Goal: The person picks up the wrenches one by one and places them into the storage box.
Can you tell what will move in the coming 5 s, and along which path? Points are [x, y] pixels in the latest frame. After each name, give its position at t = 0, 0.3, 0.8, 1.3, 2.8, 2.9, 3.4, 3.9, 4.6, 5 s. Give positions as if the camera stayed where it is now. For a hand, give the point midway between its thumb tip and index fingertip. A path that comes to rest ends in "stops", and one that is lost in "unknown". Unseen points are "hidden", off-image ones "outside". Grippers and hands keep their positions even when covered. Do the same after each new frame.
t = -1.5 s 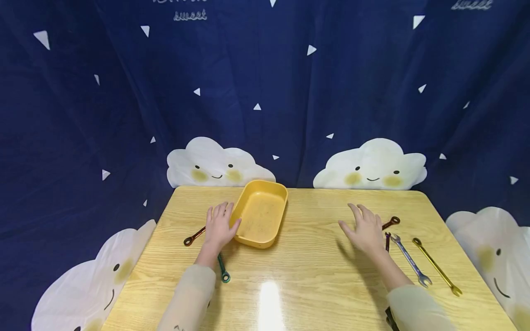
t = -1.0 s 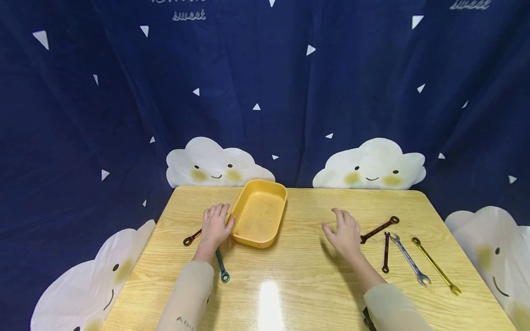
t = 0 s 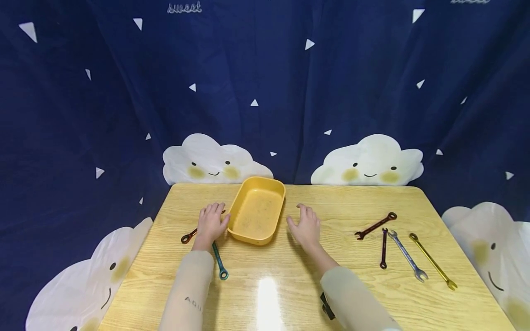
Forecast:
yellow plastic storage box: [257, 211] [257, 211] [257, 211] [257, 211] [257, 212] [257, 211] [259, 213] [261, 215] [266, 217] [268, 219]
left hand: [230, 210] [230, 209] [233, 207] [235, 206] [236, 208] [236, 208] [237, 210] [239, 213] [243, 217] [246, 220]
right hand: [295, 211] [288, 211] [281, 212] [279, 213] [281, 215] [281, 215] [283, 216] [285, 217] [290, 217] [294, 219]

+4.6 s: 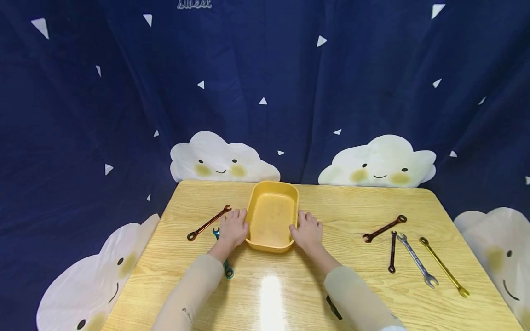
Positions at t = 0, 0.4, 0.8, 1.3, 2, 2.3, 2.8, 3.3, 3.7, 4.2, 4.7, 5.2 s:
yellow plastic storage box: [272, 217] [275, 219] [278, 221] [281, 224] [286, 228] [290, 230] [296, 234] [300, 237] [302, 239] [306, 241] stops
left hand: [249, 216] [252, 219] [255, 224] [258, 227] [262, 232] [266, 234] [271, 239] [274, 242] [276, 244] [280, 247] stops
right hand: [297, 217] [300, 219] [304, 221] [307, 223] [313, 226] [315, 229] [322, 233] [325, 236] [328, 238] [333, 241] stops

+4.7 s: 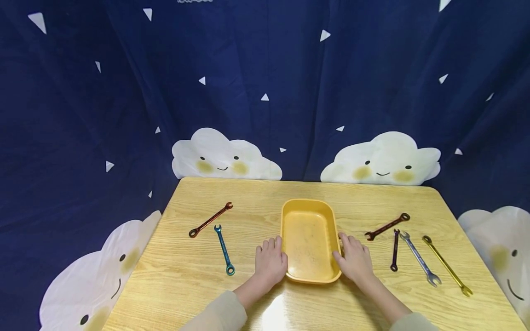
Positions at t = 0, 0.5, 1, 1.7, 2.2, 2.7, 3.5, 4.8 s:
right hand: [338, 242] [337, 242] [338, 242] [338, 242] [338, 242] [344, 234] [363, 232] [377, 232]

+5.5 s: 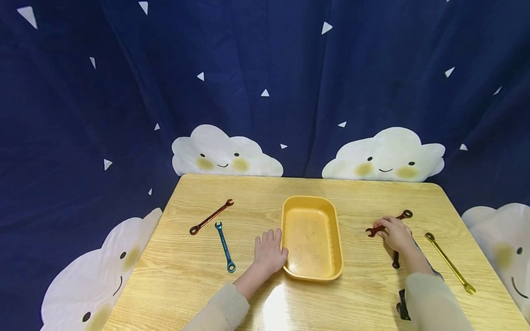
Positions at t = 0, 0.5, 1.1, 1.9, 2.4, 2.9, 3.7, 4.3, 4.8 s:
dark red wrench: [389, 222] [388, 222] [386, 224] [379, 222] [374, 218] [369, 216] [367, 210] [362, 209] [356, 206]
right hand: [378, 229] [374, 227] [369, 225] [362, 221] [358, 214] [357, 206] [358, 198] [355, 194] [352, 189]

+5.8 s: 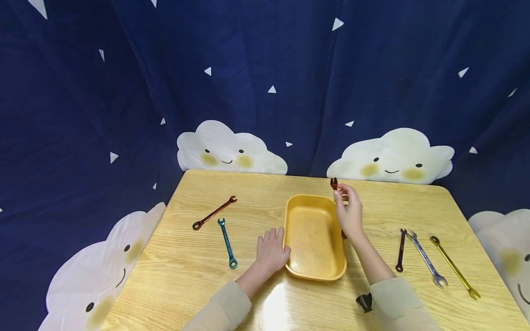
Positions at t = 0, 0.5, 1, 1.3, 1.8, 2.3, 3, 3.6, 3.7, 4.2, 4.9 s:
dark red wrench: [340, 209] [330, 213] [322, 221] [318, 227] [316, 234] [314, 238] stops
right hand: [338, 189] [328, 193] [318, 202] [313, 207] [309, 213] [305, 218] [305, 221] [303, 224] [303, 223] [299, 223] [302, 219]

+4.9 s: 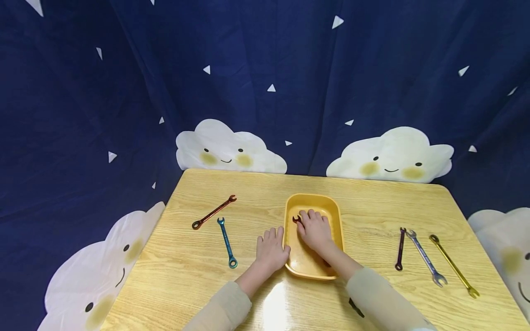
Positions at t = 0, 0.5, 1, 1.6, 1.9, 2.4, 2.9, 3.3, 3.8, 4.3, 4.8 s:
right hand: [301, 218] [310, 214] [322, 210] [341, 208] [350, 209] [362, 214] [377, 218] [388, 223] [400, 231] [405, 235] [405, 236]

